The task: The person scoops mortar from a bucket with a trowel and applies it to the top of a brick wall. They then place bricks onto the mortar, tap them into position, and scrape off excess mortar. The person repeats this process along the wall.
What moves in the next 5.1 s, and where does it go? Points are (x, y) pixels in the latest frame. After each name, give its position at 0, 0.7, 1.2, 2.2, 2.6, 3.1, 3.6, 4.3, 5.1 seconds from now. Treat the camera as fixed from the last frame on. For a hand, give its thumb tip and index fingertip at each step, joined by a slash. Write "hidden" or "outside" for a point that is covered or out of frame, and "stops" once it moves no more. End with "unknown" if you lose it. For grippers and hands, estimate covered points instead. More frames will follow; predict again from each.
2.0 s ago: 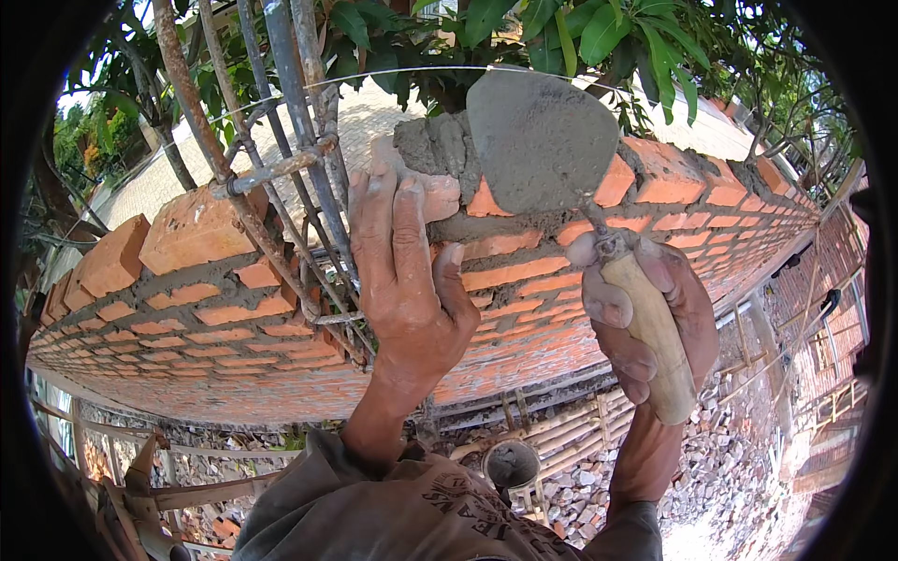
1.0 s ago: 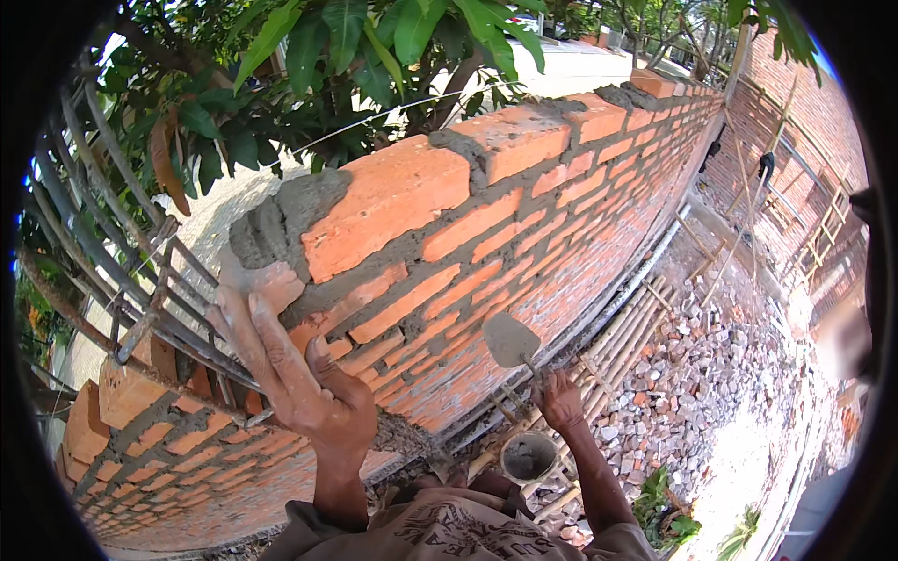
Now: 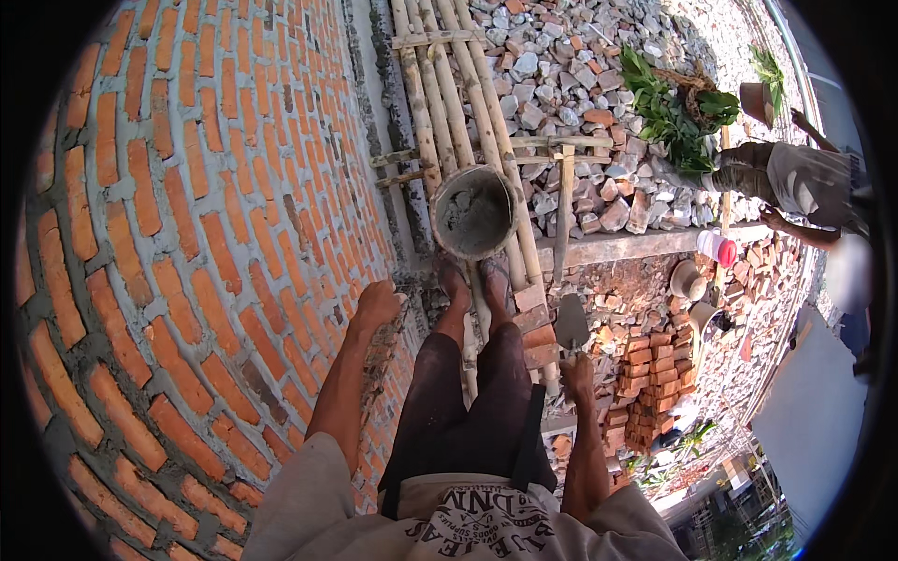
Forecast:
steel trowel with wooden handle: (572, 341) (550, 319) (533, 230) (470, 157) (482, 157) (469, 144) (471, 148) (459, 166) (466, 158)
mortar bucket with wire handle: (473, 213) (472, 224) (471, 194) (467, 158) (469, 173) stops
left hand: (398, 299)/(389, 301) (488, 175)/(479, 167) (456, 166)/(446, 160) (453, 129)/(444, 129) (456, 145)/(447, 145) (461, 140)/(452, 142) (446, 134)/(440, 136) (453, 133)/(446, 136) (453, 143)/(445, 144)
right hand: (562, 363)/(569, 363) (540, 342)/(549, 340) (536, 259)/(542, 250) (485, 179)/(486, 171) (487, 171)/(492, 172) (473, 156)/(474, 154) (483, 168)/(486, 163) (470, 178)/(475, 173) (476, 179)/(480, 174)

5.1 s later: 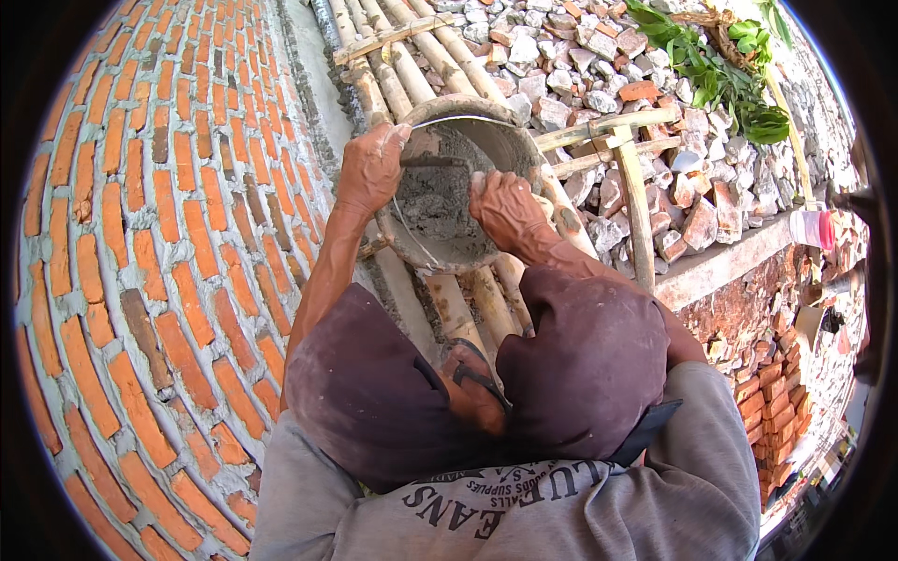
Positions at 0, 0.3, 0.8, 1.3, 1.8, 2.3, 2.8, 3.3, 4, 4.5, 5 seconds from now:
steel trowel with wooden handle: (456, 168) (468, 161) (469, 173) (496, 140) (490, 217) (436, 221) (493, 219) (486, 233) (531, 186) (464, 219) (474, 197)
mortar bucket with wire handle: (457, 184) (459, 180) (465, 177) (467, 183) (459, 196) (458, 194) (466, 194) (476, 194) stops
left hand: (408, 130)/(400, 142) (403, 122)/(398, 139) (414, 120)/(407, 135) (426, 126)/(418, 139) (407, 140)/(402, 154) (394, 144)/(390, 160) (428, 137)/(416, 149) (440, 136)/(432, 144) (439, 139)/(436, 134) (435, 137)/(431, 142) (443, 134)/(435, 140)
right hand: (485, 204)/(491, 191) (491, 202)/(498, 183) (500, 206)/(506, 195) (518, 173)/(521, 167) (506, 227)/(514, 220) (437, 217)/(429, 237) (529, 226)/(534, 230) (491, 243)/(506, 235) (573, 194)/(579, 193) (469, 237)/(484, 230) (495, 223)/(510, 227)

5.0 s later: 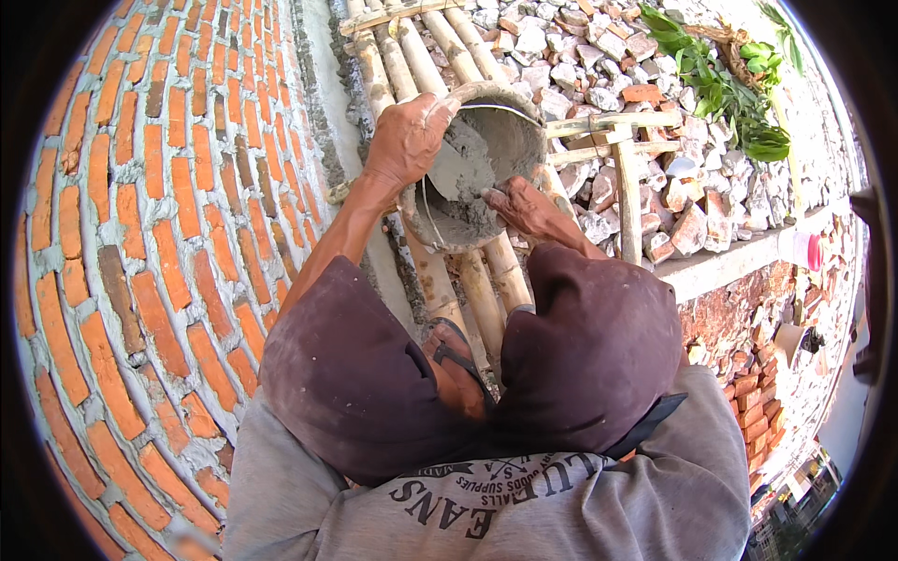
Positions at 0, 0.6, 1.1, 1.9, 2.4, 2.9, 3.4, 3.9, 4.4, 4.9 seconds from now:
steel trowel with wooden handle: (470, 175) (464, 198) (481, 200) (505, 147) (497, 182) (471, 202) (510, 188) (482, 202) (516, 195) (459, 155)
mortar bucket with wire handle: (471, 165) (477, 166) (478, 165) (470, 171) (471, 172) (463, 168) (471, 172) (472, 171) (470, 172) (403, 131)
left hand: (448, 106)/(438, 112) (447, 100)/(442, 103) (448, 102)/(440, 104) (446, 109)/(436, 108) (446, 108)/(433, 117) (447, 108)/(437, 114) (457, 108)/(443, 107) (456, 110)/(444, 109) (457, 109)/(443, 107) (318, 109)/(327, 122)
right hand: (489, 203)/(503, 209) (466, 208)/(472, 205) (499, 203)/(514, 198) (535, 174)/(539, 168) (518, 200)/(518, 203) (483, 199)/(485, 221) (528, 198)/(531, 202) (489, 200)/(490, 218) (536, 202)/(546, 198) (492, 181)/(519, 181)

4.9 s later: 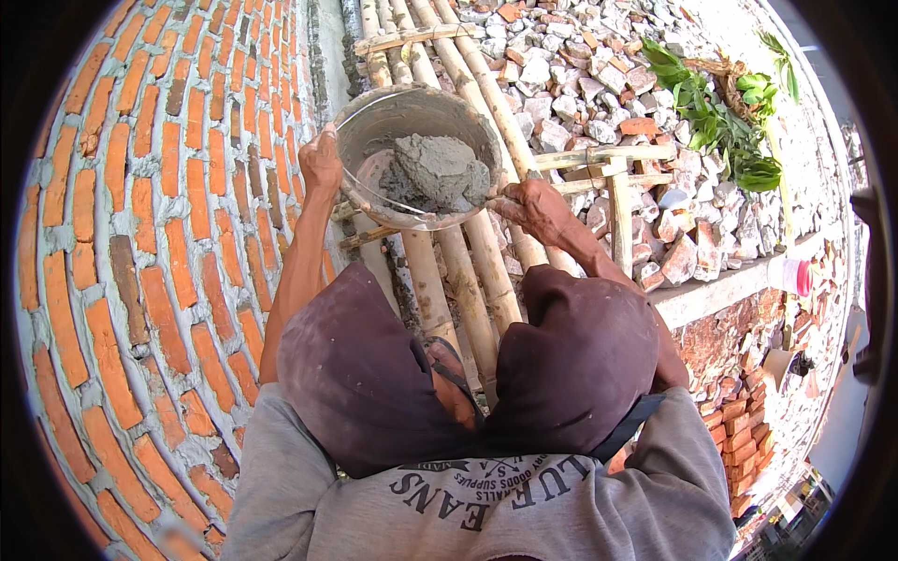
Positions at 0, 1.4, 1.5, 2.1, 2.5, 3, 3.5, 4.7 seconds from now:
mortar bucket with wire handle: (417, 157) (349, 160) stops
left hand: (333, 127)/(340, 140) (309, 464)/(317, 478) (295, 467)/(306, 481) outside (324, 558)/outside (330, 560)/outside (305, 554)/outside (330, 551)/(342, 553)

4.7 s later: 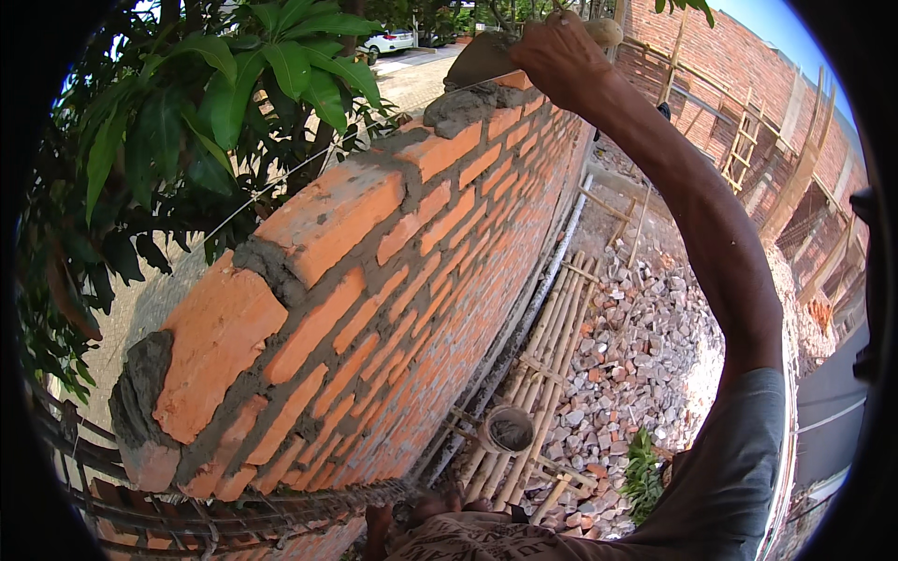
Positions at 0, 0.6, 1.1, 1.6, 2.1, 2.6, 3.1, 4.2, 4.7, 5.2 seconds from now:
steel trowel with wooden handle: (502, 56) (519, 57) (574, 80) (525, 177) (489, 175) (575, 112) (462, 78) (527, 80) (543, 79) (538, 75)
right hand: (530, 54)/(527, 62) (551, 58)/(551, 61) (577, 97)/(578, 107) (540, 192)/(533, 202) (522, 195)/(508, 204) (610, 169)/(618, 166) (485, 72)/(493, 76) (588, 120)/(576, 98) (577, 116)/(575, 99) (566, 110)/(567, 97)

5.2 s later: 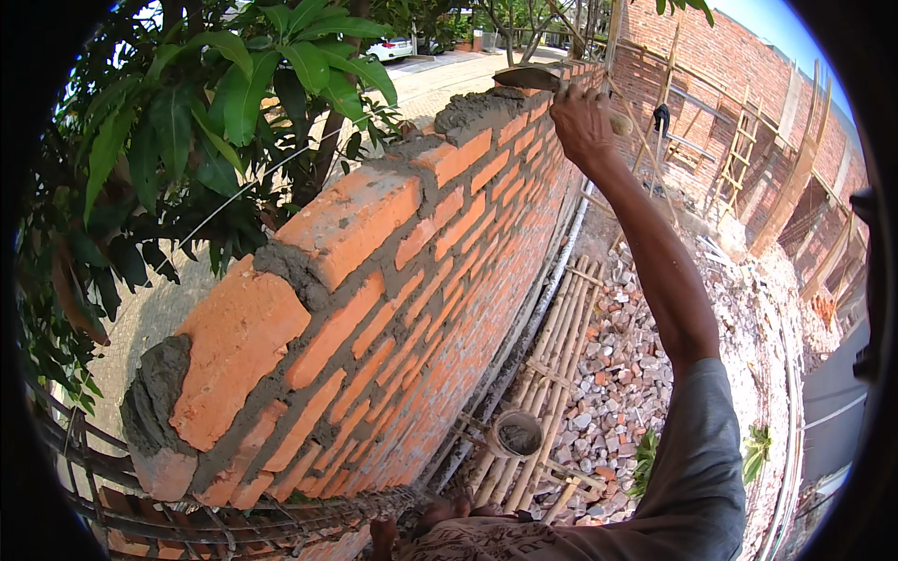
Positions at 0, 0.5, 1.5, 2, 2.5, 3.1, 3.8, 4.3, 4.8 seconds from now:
steel trowel with wooden handle: (544, 81) (519, 97) (527, 260) (555, 467) (520, 466) (524, 473) (516, 482) (497, 467) (512, 462)
left hand: (393, 516)/(381, 522) (391, 507)/(379, 514) (392, 523)/(382, 529) (406, 521)/(401, 528) (491, 433)/(480, 432) (509, 445)/(517, 438) (505, 450)/(516, 444) (511, 435)/(517, 429) (471, 444)/(467, 442)
right hand: (572, 115)/(573, 103) (562, 135)/(560, 113) (551, 307)/(550, 300) (556, 484)/(559, 482) (519, 493)/(521, 487) (522, 483)/(528, 478) (514, 493)/(515, 497) (498, 476)/(500, 480) (517, 473)/(520, 481)

